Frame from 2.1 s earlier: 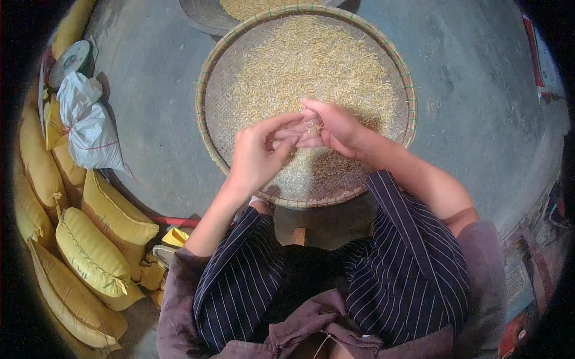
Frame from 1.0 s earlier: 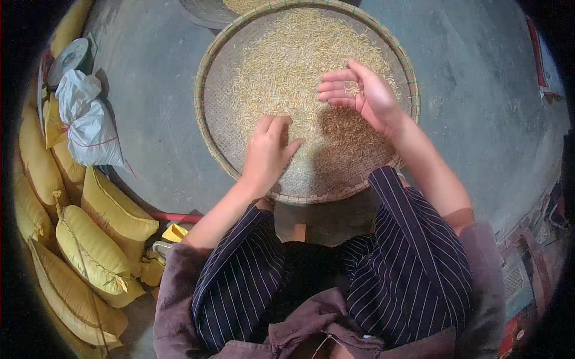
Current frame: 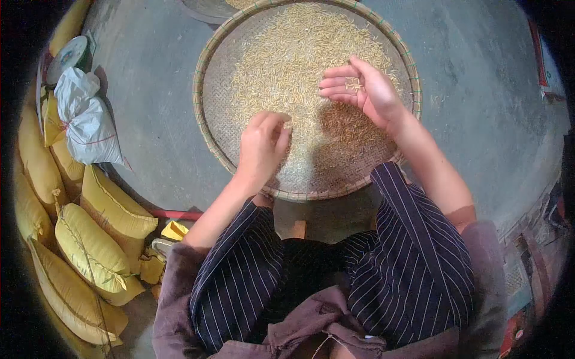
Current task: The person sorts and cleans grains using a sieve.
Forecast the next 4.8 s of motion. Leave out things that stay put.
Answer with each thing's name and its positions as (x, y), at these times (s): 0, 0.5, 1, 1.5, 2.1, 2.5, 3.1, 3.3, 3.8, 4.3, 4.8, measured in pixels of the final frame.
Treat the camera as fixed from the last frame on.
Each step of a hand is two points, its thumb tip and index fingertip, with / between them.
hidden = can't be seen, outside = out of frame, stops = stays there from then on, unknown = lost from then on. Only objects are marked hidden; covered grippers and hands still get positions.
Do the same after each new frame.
small handful of grains: (354, 84) (353, 84) (338, 95) (340, 96) (356, 83) (356, 83) (351, 85) hidden hidden hidden hidden
left hand: (288, 130)/(286, 121) (289, 130)/(287, 122) (287, 128)/(290, 118) (265, 105)/(258, 98) (296, 101)/(295, 86) (294, 96)/(295, 87) (294, 97)/(297, 88) (323, 115)/(327, 101) (273, 96)/(270, 83) (244, 65)/(239, 54) (245, 62)/(244, 53)
right hand: (353, 54)/(326, 75) (351, 56)/(324, 74) (333, 66)/(309, 87) (333, 68)/(311, 90) (359, 52)/(330, 70) (357, 53)/(329, 72) (351, 55)/(325, 74) (322, 75)/(310, 96) (315, 86)/(307, 118) (311, 92)/(306, 121) (312, 94)/(308, 121)

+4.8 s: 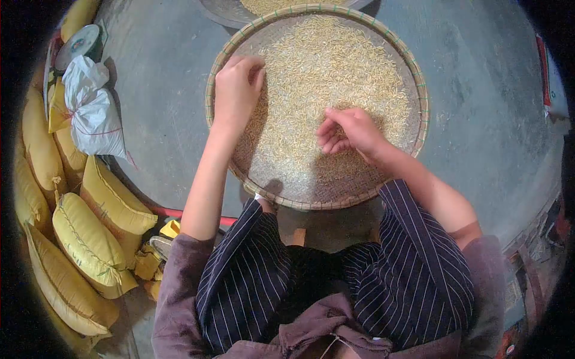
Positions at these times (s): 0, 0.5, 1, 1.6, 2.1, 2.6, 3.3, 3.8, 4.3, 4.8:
left hand: (262, 70)/(261, 61) (261, 83)/(259, 78) (320, 148)/(323, 141) (365, 66)/(365, 45) (383, 57)/(387, 42) (388, 58)/(396, 53) (393, 73)/(402, 62) (395, 79)/(401, 69) (397, 82)/(403, 75) (393, 75)/(398, 69)
right hand: (325, 108)/(319, 134) (326, 106)/(319, 129) (319, 123)/(312, 143) (324, 116)/(316, 139) (323, 111)/(315, 137) (323, 113)/(317, 138) (324, 113)/(317, 138) (322, 113)/(315, 137) (321, 112)/(314, 136) (331, 109)/(320, 133)

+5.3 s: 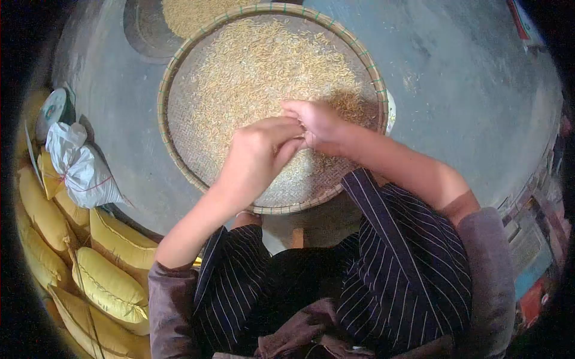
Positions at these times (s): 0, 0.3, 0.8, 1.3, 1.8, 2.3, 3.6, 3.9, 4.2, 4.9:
round woven bamboo sieve: (273, 108) (273, 108) (273, 108) (273, 108) (280, 107) (278, 113) (272, 115) (280, 117) (279, 112) (283, 110)
left hand: (298, 144)/(302, 132) (281, 145)/(281, 134) (191, 168)/(191, 161) (181, 166)/(161, 159) (174, 155)/(171, 153) (166, 148)/(167, 149) (165, 153)/(170, 156) (172, 155)/(176, 158) (172, 155)/(172, 154) (166, 155)/(145, 151)
right hand: (281, 103)/(272, 120) (276, 112)/(271, 132) outside (334, 20)/(336, 6) (343, 39)/(363, 46) (339, 32)/(356, 52) (335, 38)/(343, 39) (345, 48)/(353, 49) (349, 53)/(355, 54) (347, 59)/(354, 53)

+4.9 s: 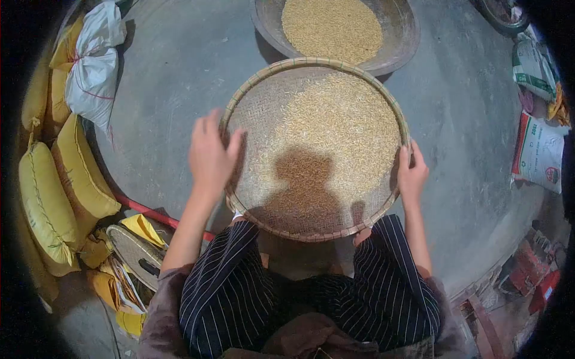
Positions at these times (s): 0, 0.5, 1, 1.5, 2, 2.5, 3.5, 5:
round woven bamboo sieve: (314, 149) (301, 138) (320, 135) (328, 142) (324, 146) (316, 145) (318, 140) (313, 150)
left hand: (233, 124)/(217, 105) (202, 128)/(197, 128) (214, 126)/(211, 131) (223, 138)/(220, 146) (216, 142)/(214, 152) (215, 136)/(213, 147) (214, 133)/(213, 145) (222, 137)/(219, 142)
right hand: (403, 147)/(406, 144) (401, 143)/(410, 129) (415, 144)/(424, 131) (409, 143)/(418, 133) (406, 144)/(414, 135) (404, 150)/(409, 144) (406, 146)/(409, 143) (406, 154)/(403, 156)

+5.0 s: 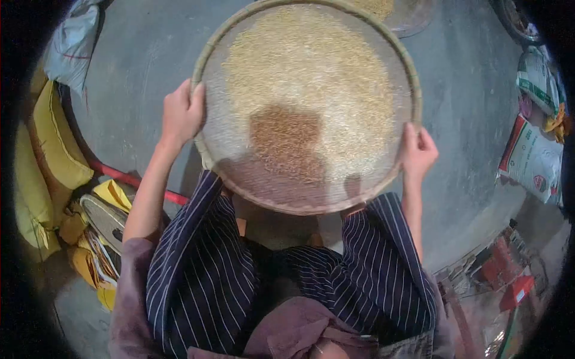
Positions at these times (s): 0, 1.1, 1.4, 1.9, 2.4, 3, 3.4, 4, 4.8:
left hand: (201, 85)/(196, 91) (241, 66)/(238, 56) (239, 69)/(237, 61) (241, 82)/(240, 74) (250, 95)/(246, 77) (250, 105)/(251, 85) (246, 91)/(247, 85) (251, 93)/(250, 85) (243, 88)/(242, 86)
right hand: (409, 124)/(405, 126) (397, 142)/(396, 156) (397, 141)/(396, 156) (397, 140)/(394, 151) stops

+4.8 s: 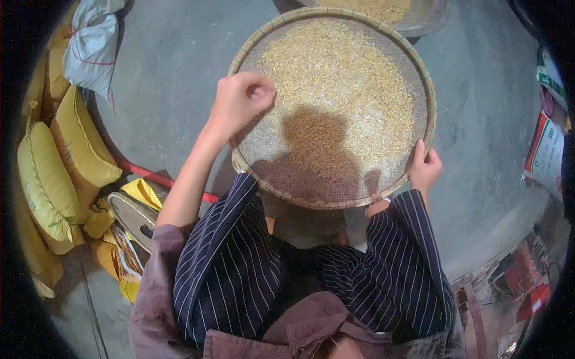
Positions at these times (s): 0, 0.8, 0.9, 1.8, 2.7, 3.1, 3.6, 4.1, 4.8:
left hand: (268, 91)/(267, 90) outside outside (242, 82)/(241, 69) (279, 46)/(276, 36) (283, 48)/(282, 38) stops

